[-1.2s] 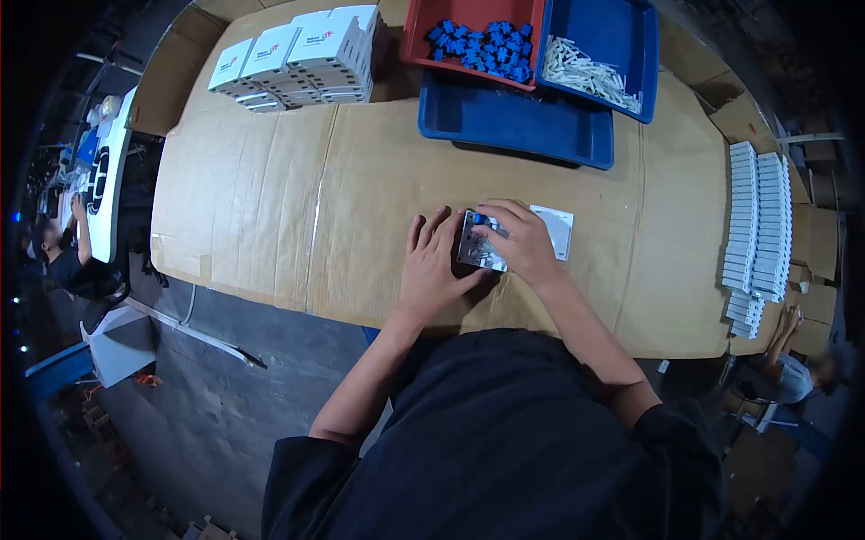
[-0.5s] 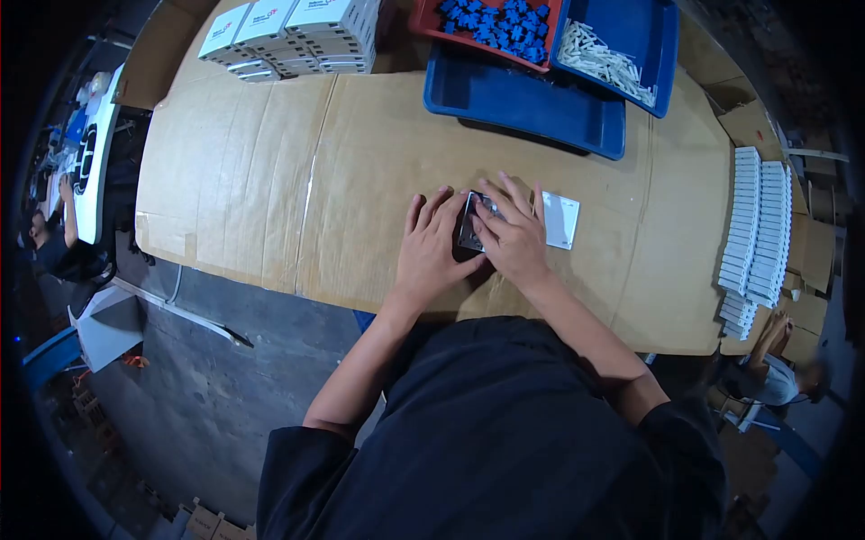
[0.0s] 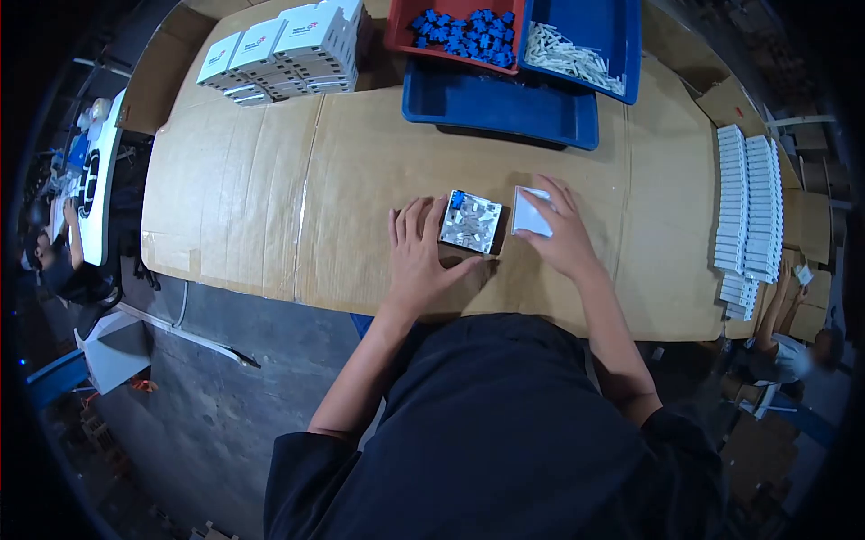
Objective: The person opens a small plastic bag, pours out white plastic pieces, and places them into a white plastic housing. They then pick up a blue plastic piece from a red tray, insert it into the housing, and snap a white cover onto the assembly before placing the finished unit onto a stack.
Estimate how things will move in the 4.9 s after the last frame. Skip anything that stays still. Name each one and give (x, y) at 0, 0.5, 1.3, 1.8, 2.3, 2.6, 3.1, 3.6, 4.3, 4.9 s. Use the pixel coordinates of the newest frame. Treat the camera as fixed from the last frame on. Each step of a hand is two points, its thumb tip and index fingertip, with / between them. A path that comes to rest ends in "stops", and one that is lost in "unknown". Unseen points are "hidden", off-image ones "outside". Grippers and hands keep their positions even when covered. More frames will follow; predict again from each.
white plastic housing: (470, 221) (476, 227) (488, 239) (492, 234) (488, 237) (491, 239) (491, 240) (494, 240) (493, 247) (499, 232)
white square cover: (532, 212) (559, 207) (539, 192) (497, 200) (485, 214) (488, 213) (490, 218) (489, 220) (496, 241) (503, 244)
small blue plastic piece: (458, 200) (473, 205) (512, 257) (519, 248) (513, 250) (516, 249) (516, 252) (518, 255) hidden hidden
left hand: (474, 258)/(443, 198) (485, 256)/(442, 202) (446, 207)/(503, 211) (451, 203)/(509, 207) (447, 205)/(499, 203) (458, 206)/(506, 206) (461, 209)/(507, 212) (467, 214)/(506, 216) (452, 206)/(498, 207) (493, 236)/(485, 216)
right hand: (525, 230)/(525, 193) (576, 204)/(575, 205) (558, 180)/(522, 158) (519, 207)/(484, 189) (494, 224)/(470, 204) (495, 218)/(473, 207) (490, 218)/(470, 213) (492, 218)/(473, 216) (491, 249)/(470, 215) (512, 234)/(513, 209)

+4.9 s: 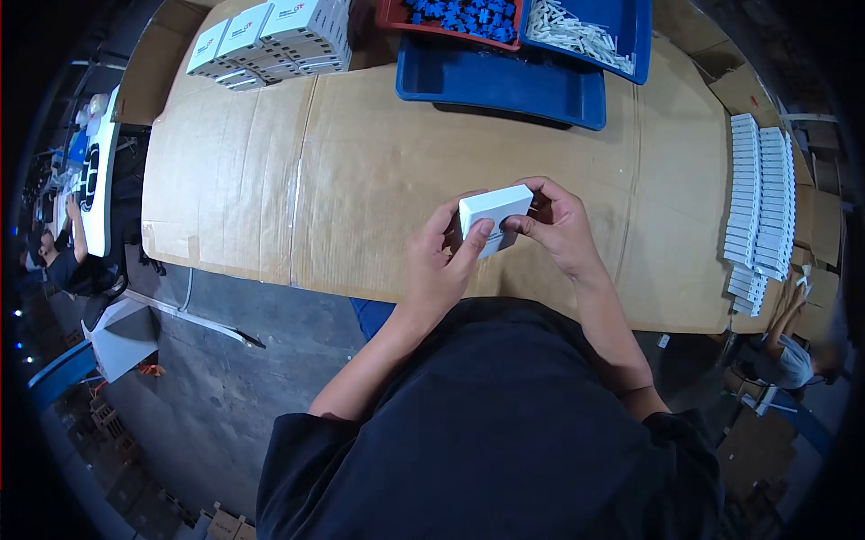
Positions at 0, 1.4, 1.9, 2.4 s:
white plastic housing: (495, 216) (501, 200) (510, 213) (502, 200)
left hand: (487, 221)/(480, 200) (491, 227)/(482, 184) (502, 237)/(497, 198) (489, 227)/(480, 198)
right hand: (509, 218)/(510, 192) (520, 235)/(520, 191) (521, 238)/(531, 206) (526, 215)/(529, 168)

